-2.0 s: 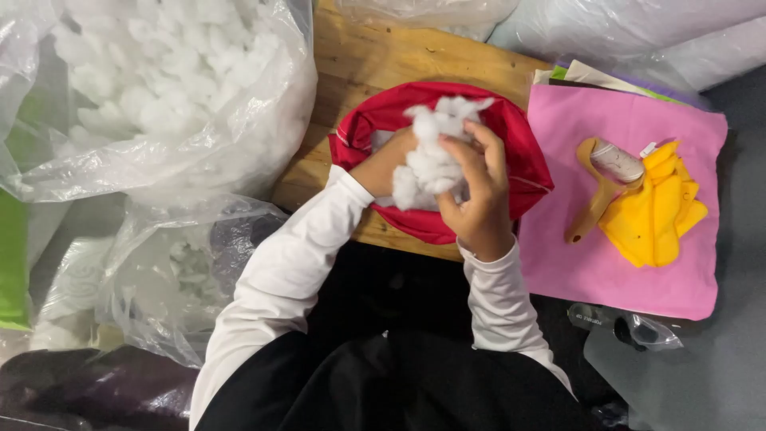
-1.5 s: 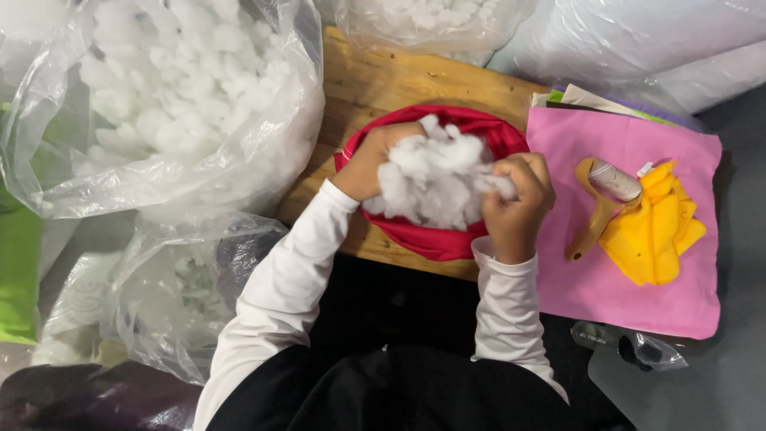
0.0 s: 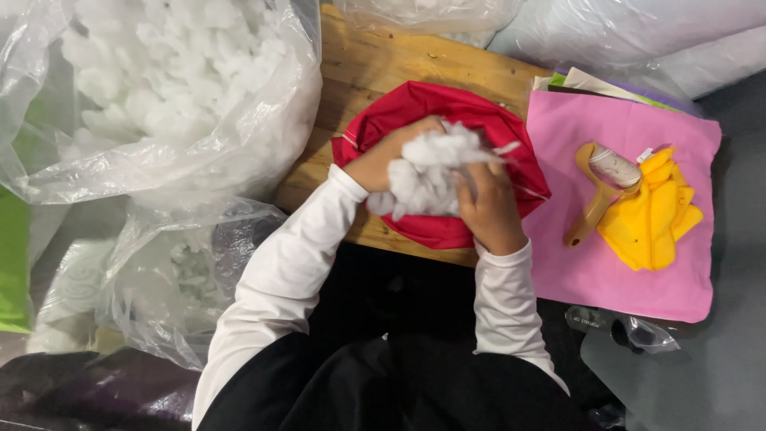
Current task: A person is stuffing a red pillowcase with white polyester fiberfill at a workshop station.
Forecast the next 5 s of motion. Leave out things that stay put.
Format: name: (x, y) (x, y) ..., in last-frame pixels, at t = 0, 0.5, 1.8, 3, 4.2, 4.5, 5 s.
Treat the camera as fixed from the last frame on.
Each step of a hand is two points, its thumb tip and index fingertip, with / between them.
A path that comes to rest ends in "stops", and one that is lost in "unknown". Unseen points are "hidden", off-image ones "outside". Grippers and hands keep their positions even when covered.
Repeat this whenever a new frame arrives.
clump of white fiberfill: (433, 168) (433, 151) (431, 136) (449, 157) (454, 166) (451, 154) (428, 151)
left hand: (442, 169)/(451, 144) (423, 138)/(419, 121) (455, 181)/(458, 156) (436, 170)/(446, 128) (426, 148)/(426, 122) (413, 128)/(405, 116) (379, 134)/(384, 117)
right hand: (461, 175)/(460, 161) (494, 176)/(496, 148) (423, 173)/(423, 161) (427, 186)/(436, 163) (458, 222)/(488, 194) (431, 213)/(440, 221) (435, 164)/(433, 147)

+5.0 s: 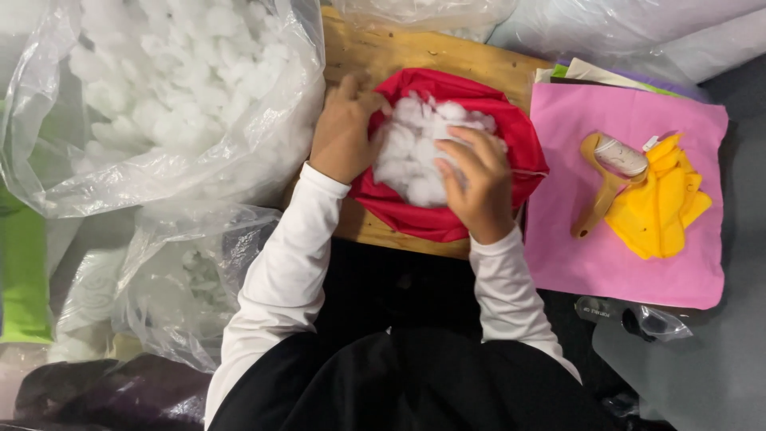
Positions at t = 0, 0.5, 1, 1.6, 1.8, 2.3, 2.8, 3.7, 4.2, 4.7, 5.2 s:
red pillowcase: (445, 156) (436, 157) (450, 165) (446, 163) (451, 162) (459, 162) (456, 159) (462, 156) (451, 166) (441, 159) (442, 163)
clump of white fiberfill: (431, 146) (443, 149) (456, 166) (470, 167) (463, 162) (457, 162) (452, 160) (483, 156) (483, 156) (455, 156) (444, 160)
left hand: (381, 131)/(385, 115) (426, 152)/(426, 142) (429, 172)/(443, 133) (434, 172)/(447, 145) (423, 165)/(435, 105) (413, 105)/(409, 91) (389, 98)/(373, 70) (362, 108)/(378, 85) (447, 139)/(446, 129) (436, 164)/(438, 137) (444, 190)/(441, 156)
right hand: (439, 160)/(436, 142) (454, 185)/(456, 171) (437, 196)/(444, 163) (496, 161)/(503, 137) (445, 205)/(457, 152) (454, 187)/(477, 143) (448, 166)/(459, 133) (602, 172)/(593, 155) (578, 165)/(594, 164) (493, 151)/(496, 141) (461, 199)/(459, 175)

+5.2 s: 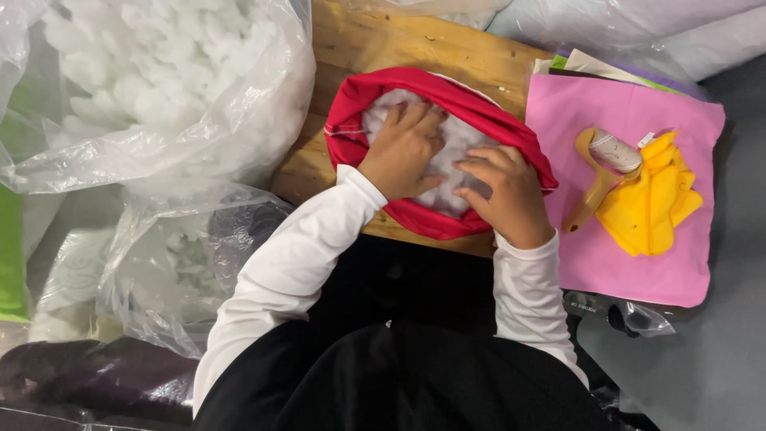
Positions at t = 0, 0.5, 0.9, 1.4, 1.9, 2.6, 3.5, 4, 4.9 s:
clump of white fiberfill: (440, 150) (461, 158) (450, 151) (452, 137) (452, 137) (452, 137) (452, 137) (452, 137) hidden
clump of white fiberfill: hidden hidden hidden hidden hidden (259, 243) (352, 205) (464, 129) (405, 141)
left hand: (440, 181)/(438, 146) (443, 153)/(439, 133) (452, 139)/(444, 97) (345, 241)/(339, 208) (240, 255)/(230, 253) (225, 211)/(213, 210) (359, 211)/(364, 181) (459, 167)/(448, 70) (421, 129)/(418, 105)
right hand: (456, 190)/(455, 166) (496, 183)/(509, 169) (482, 195)/(484, 181) (368, 252)/(368, 232) (225, 327)/(213, 312) (192, 313)/(180, 299) (338, 246)/(377, 184) (483, 134)/(483, 135) (440, 150)/(442, 129)

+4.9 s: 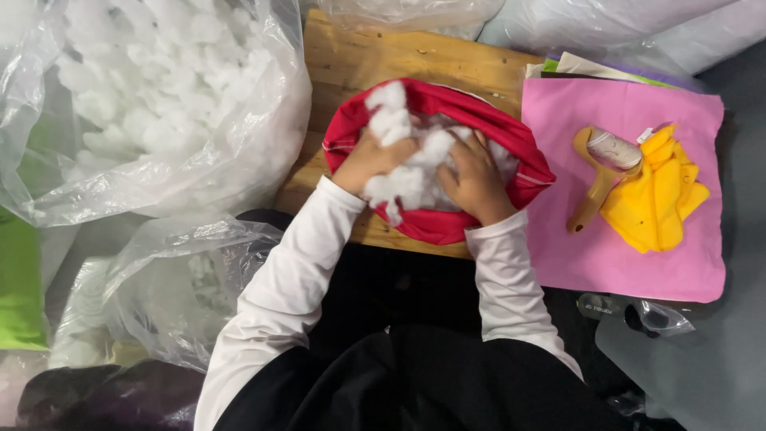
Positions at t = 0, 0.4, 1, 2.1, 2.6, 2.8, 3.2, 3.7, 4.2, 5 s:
clump of white fiberfill: (407, 156) (400, 135) (404, 149) (411, 133) (401, 129) (397, 130) (416, 140) (423, 150) (407, 130) (413, 143)
left hand: (423, 143)/(418, 120) (420, 106)/(421, 97) (430, 125)/(427, 134) (417, 108)/(414, 118) (386, 101)/(368, 116) (374, 96)/(355, 110) (416, 115)/(410, 106) (438, 145)/(424, 125) (411, 107)/(399, 93) (393, 93)/(397, 89)
right hand: (442, 163)/(443, 143) (481, 135)/(485, 117) (422, 167)/(425, 158) (402, 185)/(441, 124) (488, 171)/(489, 175) (485, 159)/(481, 143) (496, 147)/(486, 135) (470, 144)/(480, 105) (498, 158)/(480, 144) (512, 174)/(503, 159)

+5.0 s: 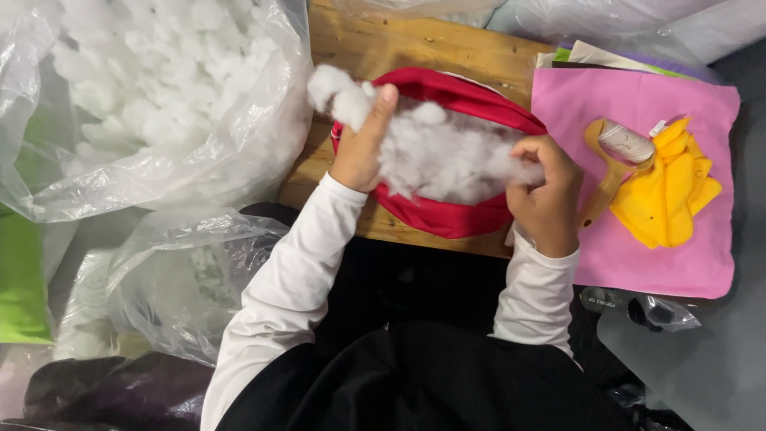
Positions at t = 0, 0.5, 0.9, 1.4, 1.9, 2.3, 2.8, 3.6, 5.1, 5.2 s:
red pillowcase: (443, 153) (443, 153) (443, 153) (443, 153) (443, 153) (443, 153) (443, 153) (443, 153) (466, 131) (468, 130)
clump of white fiberfill: (419, 141) (415, 122) (414, 132) (397, 124) (404, 117) (409, 121) (441, 126) (450, 150) hidden hidden
left hand: (399, 90)/(402, 85) (407, 83)/(414, 73) (444, 123)/(438, 105) (411, 88)/(404, 93) (401, 85)/(424, 78) (398, 96)/(404, 94) (423, 135)/(424, 105) (444, 188)/(459, 133) (358, 85)/(367, 47) (306, 60)/(305, 22)
right hand: (521, 172)/(512, 157) (464, 147)/(460, 127) (433, 158)/(439, 130) (431, 129)/(431, 119) (400, 165)/(426, 115) (426, 164)/(419, 165) (418, 159)/(439, 125) (475, 143)/(474, 133) (595, 143)/(597, 132) (639, 147)/(648, 126)

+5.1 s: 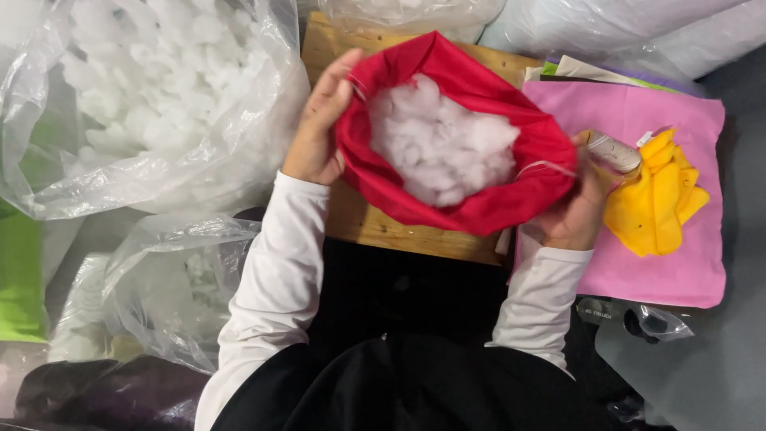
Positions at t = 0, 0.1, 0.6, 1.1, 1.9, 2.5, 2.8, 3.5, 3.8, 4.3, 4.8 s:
red pillowcase: (452, 134) (454, 132) (460, 131) (453, 139) (446, 163) (447, 150) (451, 150) (426, 150) (422, 152) (423, 162) (397, 185)
left hand: (350, 89)/(359, 54) (301, 65)/(301, 31) (334, 77)/(357, 67) (405, 117)/(372, 73) (387, 130)/(382, 77) (341, 131)/(363, 62) (324, 133)/(355, 68) (421, 177)/(423, 123) (414, 145)/(415, 115) (415, 152)/(431, 122) (383, 173)/(389, 156)
right hand: (580, 149)/(582, 138) (622, 153)/(630, 132) (598, 137)/(596, 120) (444, 224)/(462, 181) (553, 157)/(547, 134) (583, 166)/(561, 150) (606, 143)/(604, 142) (447, 211)/(436, 191) (446, 182)/(441, 168) (461, 176)/(465, 140) (449, 236)/(448, 231)

